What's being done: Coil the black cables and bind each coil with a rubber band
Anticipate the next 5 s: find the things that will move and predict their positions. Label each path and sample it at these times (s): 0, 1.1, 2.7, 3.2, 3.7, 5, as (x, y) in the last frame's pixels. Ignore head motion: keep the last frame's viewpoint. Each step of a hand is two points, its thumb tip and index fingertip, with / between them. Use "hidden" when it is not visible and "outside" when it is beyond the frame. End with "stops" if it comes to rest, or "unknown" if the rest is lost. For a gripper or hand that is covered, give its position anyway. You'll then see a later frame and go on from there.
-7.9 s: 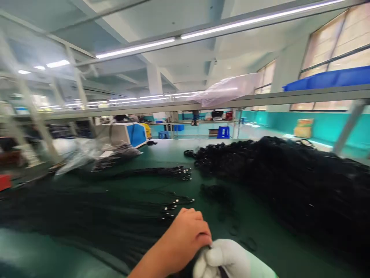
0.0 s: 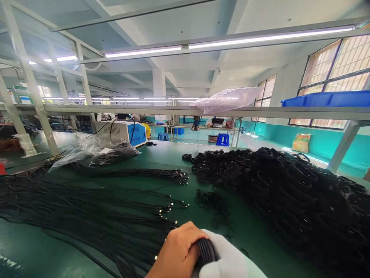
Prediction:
black cable: (206, 253) (204, 265) (225, 236) (224, 228) (210, 249) (208, 251)
left hand: (198, 244)/(211, 252) (188, 250)/(197, 251) (193, 239)/(190, 244) unknown
right hand: (201, 258)/(189, 253) (194, 277)/(183, 275) unknown

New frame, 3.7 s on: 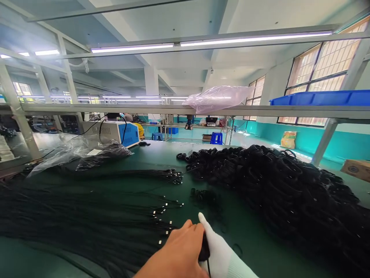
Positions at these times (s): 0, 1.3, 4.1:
left hand: (201, 277)/(205, 244) (189, 234)/(204, 230) (176, 248)/(186, 251)

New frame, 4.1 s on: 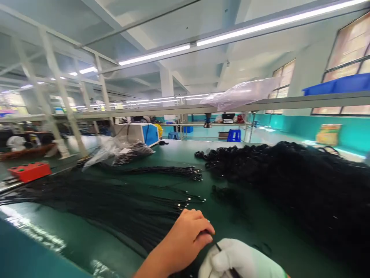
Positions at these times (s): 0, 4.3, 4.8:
black cable: (225, 261) (248, 222) (233, 248)
right hand: (217, 265)/outside (244, 208)/(233, 200) (224, 245)/(215, 242)

